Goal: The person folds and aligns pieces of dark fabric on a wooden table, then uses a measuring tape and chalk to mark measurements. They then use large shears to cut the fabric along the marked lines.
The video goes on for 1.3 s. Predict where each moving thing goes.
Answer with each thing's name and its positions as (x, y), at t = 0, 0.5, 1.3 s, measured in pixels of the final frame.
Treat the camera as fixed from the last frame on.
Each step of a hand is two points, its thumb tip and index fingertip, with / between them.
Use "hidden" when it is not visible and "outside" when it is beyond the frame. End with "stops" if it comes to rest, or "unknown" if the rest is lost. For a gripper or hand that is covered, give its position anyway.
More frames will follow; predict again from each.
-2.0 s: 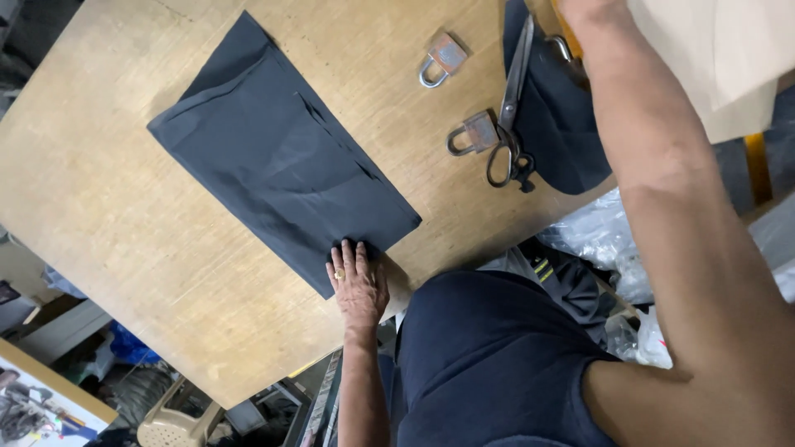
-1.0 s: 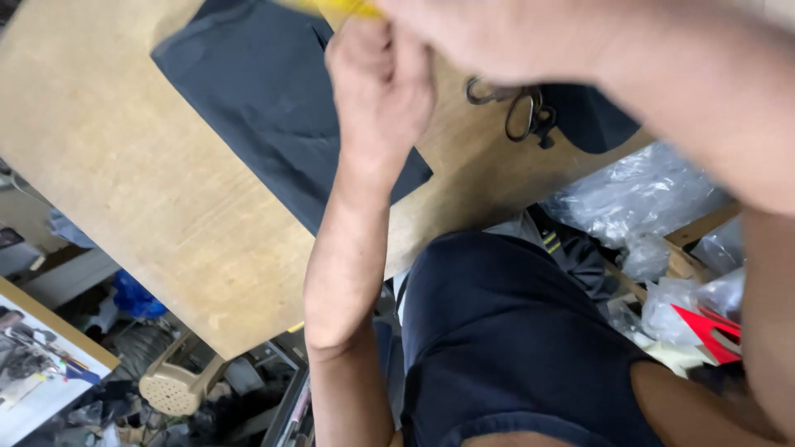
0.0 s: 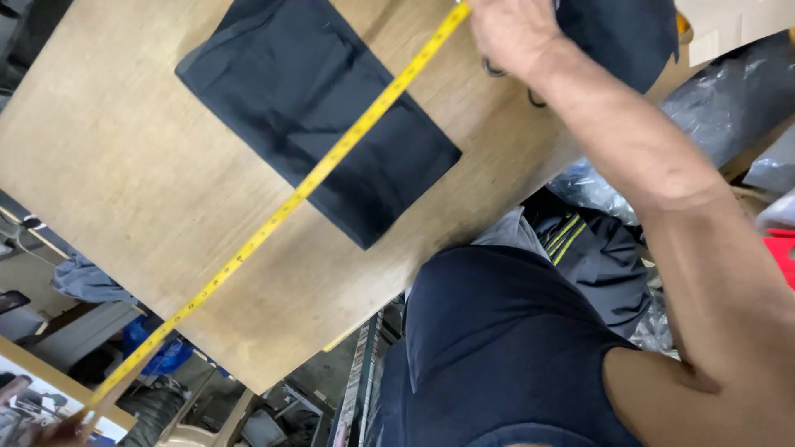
yellow measuring tape: (298, 196) (323, 250) (317, 277)
left hand: (96, 395)/(87, 387) (307, 260)/(304, 232) (383, 276)/(368, 249)
right hand: (494, 24)/(486, 17) (351, 243)/(354, 239) (399, 260)/(419, 260)

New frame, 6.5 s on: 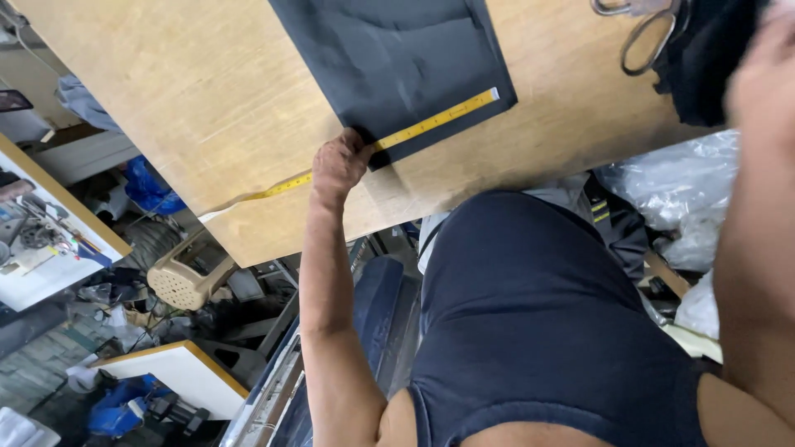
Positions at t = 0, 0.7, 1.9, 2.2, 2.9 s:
white tailor's chalk: hidden (534, 114) (474, 127) (495, 129) (536, 107)
right hand: (764, 62)/(789, 9) (534, 119)/(542, 112) (480, 129)/(483, 124) (499, 129)/(501, 126) (462, 41)/(485, 28)

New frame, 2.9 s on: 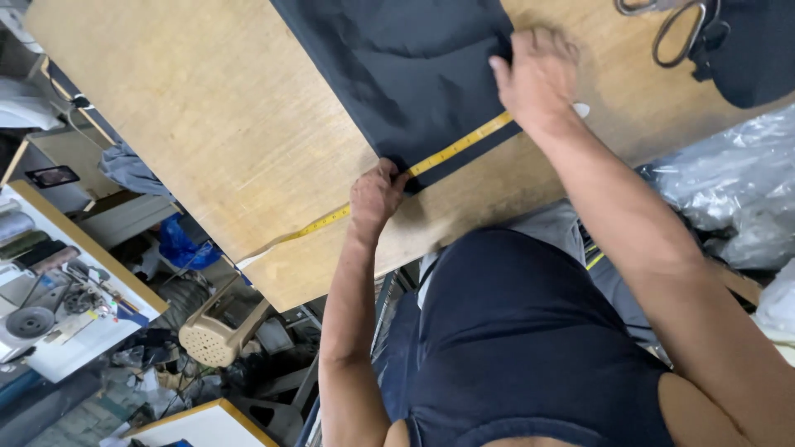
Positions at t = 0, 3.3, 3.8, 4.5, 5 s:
yellow measuring tape: (420, 168) (498, 132) (495, 123) (485, 106) (483, 108)
white tailor's chalk: (580, 110) hidden hidden (576, 104) (435, 18)
left hand: (406, 175)/(392, 175) (507, 149)/(494, 143) (464, 65)/(446, 40) (459, 74)/(451, 43) (457, 74)/(450, 47)
right hand: (497, 60)/(519, 44) (491, 121)/(464, 68) (497, 116)/(472, 71) (574, 109)/(595, 105) (438, 14)/(435, 11)

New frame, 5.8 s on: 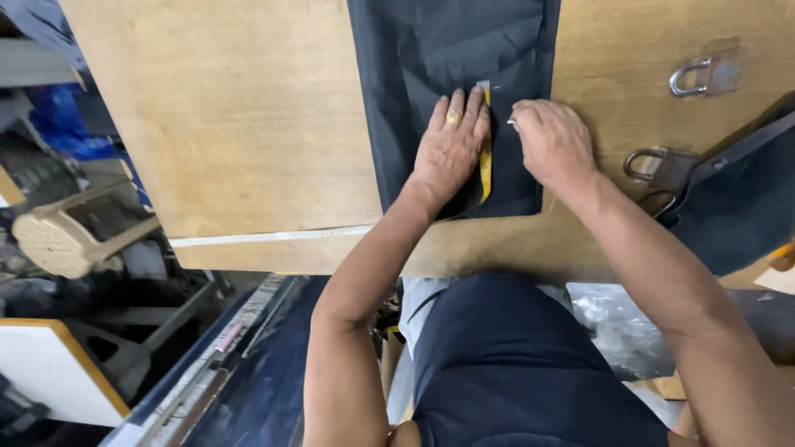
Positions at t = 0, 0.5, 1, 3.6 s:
yellow measuring tape: (486, 180) (435, 132) (426, 150) (428, 116)
white tailor's chalk: (512, 122) (512, 125) (526, 104) (526, 104)
left hand: (484, 134)/(487, 103) (480, 19)/outside (470, 24)/outside (420, 150)/(419, 120)
right hand: (515, 119)/(515, 120) (526, 121)/(519, 121) (518, 73)/(526, 53) unknown

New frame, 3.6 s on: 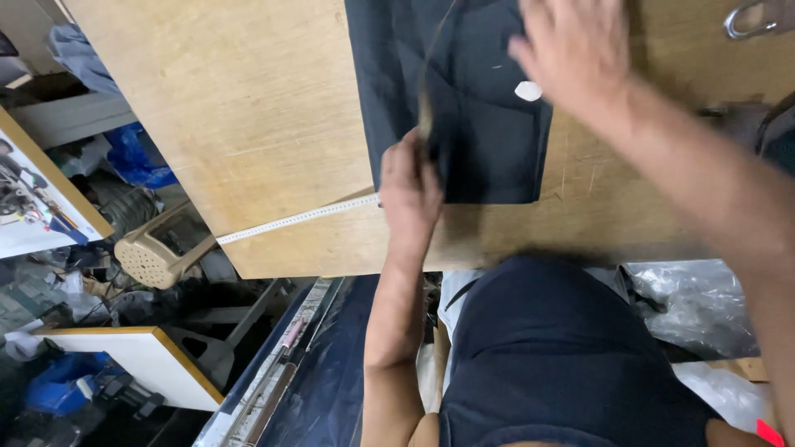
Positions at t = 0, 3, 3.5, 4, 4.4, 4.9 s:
large metal shears: (756, 143) (756, 143) (756, 143) (749, 181) (588, 260) (489, 223)
left hand: (421, 160)/(415, 131) (675, 139)/(675, 112) (500, 197)/(503, 175) (481, 168)/(477, 143) (534, 269)/(554, 254) (497, 257)/(480, 263)

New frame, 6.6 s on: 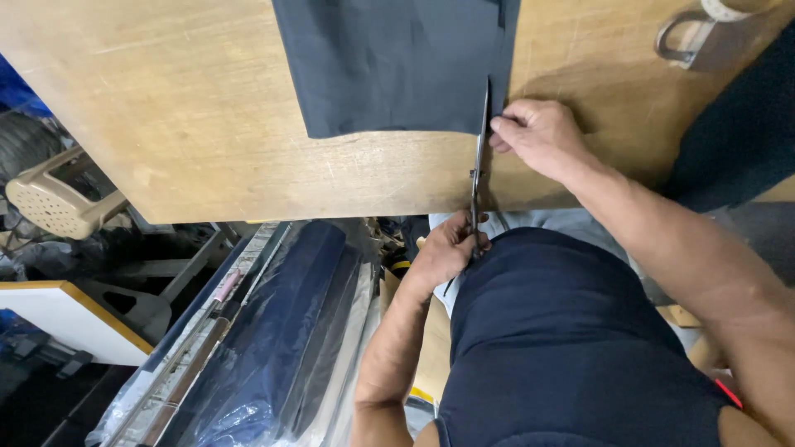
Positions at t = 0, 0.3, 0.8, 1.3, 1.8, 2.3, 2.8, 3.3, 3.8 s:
folded dark gray fabric: (397, 60) (392, 49) (388, 21) (383, 11) (392, 40) (393, 63) (380, 60) (360, 71) (368, 76)
large metal shears: (478, 171) (478, 148) (481, 110) (483, 57) (486, 86) (301, 188) (218, 116) (238, 24) (267, 23)
narrow dark fabric strip: hidden hidden hidden (507, 41) (518, 41) (538, 74) (539, 101) hidden hidden
left hand: (483, 237)/(490, 227) (485, 215)/(486, 215) (487, 182)/(492, 185) (493, 154)/(493, 161) (490, 172)/(490, 183) (335, 238)/(336, 222) (237, 177)/(230, 177) (249, 101)/(237, 81) (274, 99)/(261, 84)
right hand: (493, 124)/(491, 131) (492, 127)/(492, 133) (491, 126)/(488, 133) (493, 131)/(491, 129) (499, 123)/(500, 123) (594, 77)/(598, 74) (332, 92)/(381, 38) (415, 162)/(403, 94) (380, 115)/(385, 56)

